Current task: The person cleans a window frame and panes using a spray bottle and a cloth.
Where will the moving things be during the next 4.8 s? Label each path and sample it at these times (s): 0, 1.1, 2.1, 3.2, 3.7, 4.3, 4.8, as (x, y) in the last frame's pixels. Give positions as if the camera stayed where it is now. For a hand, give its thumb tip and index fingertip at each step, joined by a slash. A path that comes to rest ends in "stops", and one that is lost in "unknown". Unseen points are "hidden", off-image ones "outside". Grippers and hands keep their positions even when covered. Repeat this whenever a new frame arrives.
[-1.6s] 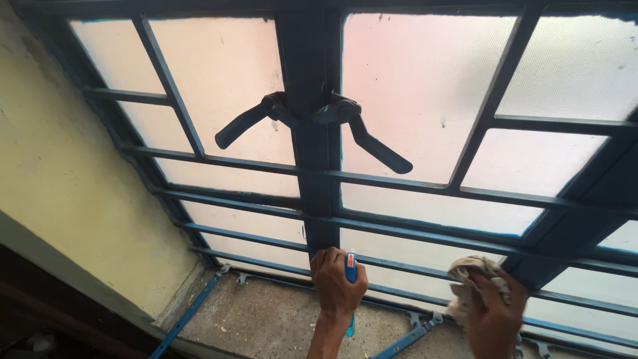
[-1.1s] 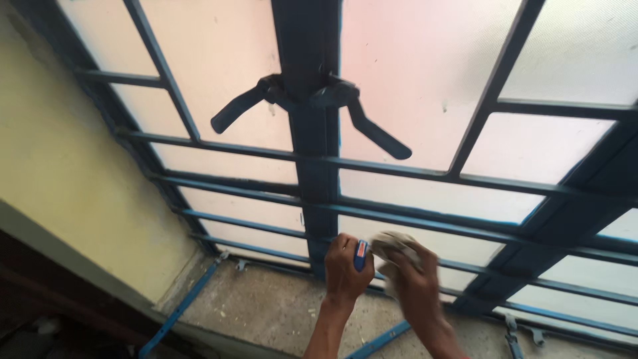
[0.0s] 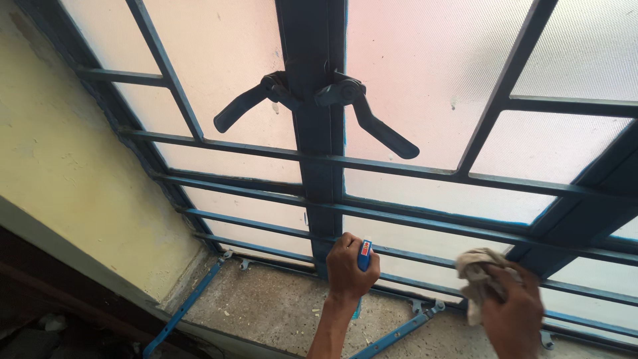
blue spray bottle: (360, 281) (358, 279) (339, 282) (155, 231) (102, 221) (113, 221) (124, 222)
crumpled beige cloth: (483, 277) (375, 236) (483, 271) (194, 164) (223, 177) (123, 157) (261, 175)
left hand: (370, 251)/(364, 250) (370, 250)/(365, 243) (348, 255)/(342, 245) (166, 184)/(169, 194) (109, 176)/(112, 183) (119, 178)/(116, 170) (126, 188)/(132, 193)
right hand: (486, 289)/(490, 267) (368, 248)/(362, 231) (462, 276)/(475, 263) (182, 182)/(154, 164) (218, 196)/(200, 182) (132, 178)/(99, 161) (256, 194)/(244, 175)

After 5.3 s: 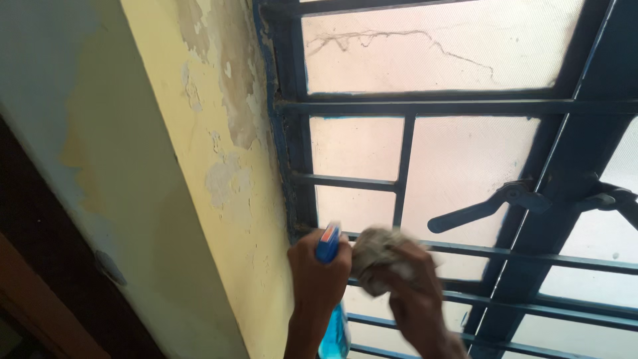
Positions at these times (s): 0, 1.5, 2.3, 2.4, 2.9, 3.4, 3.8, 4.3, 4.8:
blue spray bottle: (331, 294) (321, 272) (310, 273) (313, 273) (320, 279) stops
crumpled beige cloth: (387, 259) (415, 260) (462, 268) (460, 269) (378, 268) (438, 272) (372, 266) (381, 194) (367, 227)
left hand: (342, 236)/(338, 251) (326, 225)/(320, 215) (313, 224)/(312, 233) (317, 226)/(316, 234) (327, 235)/(322, 235) (327, 235)/(322, 233) (328, 233)/(322, 232) (325, 231)/(322, 237) (327, 232)/(320, 237)
right hand: (395, 286)/(379, 271) (407, 280)/(409, 270) (445, 294)/(446, 273) (434, 292)/(447, 269) (373, 289)/(375, 269) (416, 280)/(443, 256) (381, 290)/(366, 272) (379, 220)/(375, 189) (361, 247)/(375, 232)

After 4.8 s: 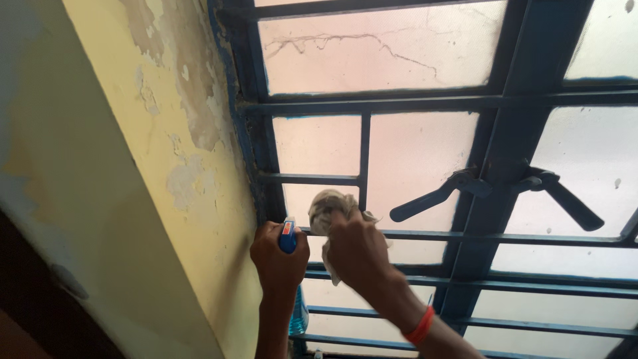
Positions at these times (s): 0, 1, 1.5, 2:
crumpled beige cloth: (335, 221) (385, 224) (377, 241) (385, 274)
right hand: (331, 241)/(342, 225) (372, 250)/(374, 222) (381, 252)/(390, 246) (373, 297)/(378, 277)

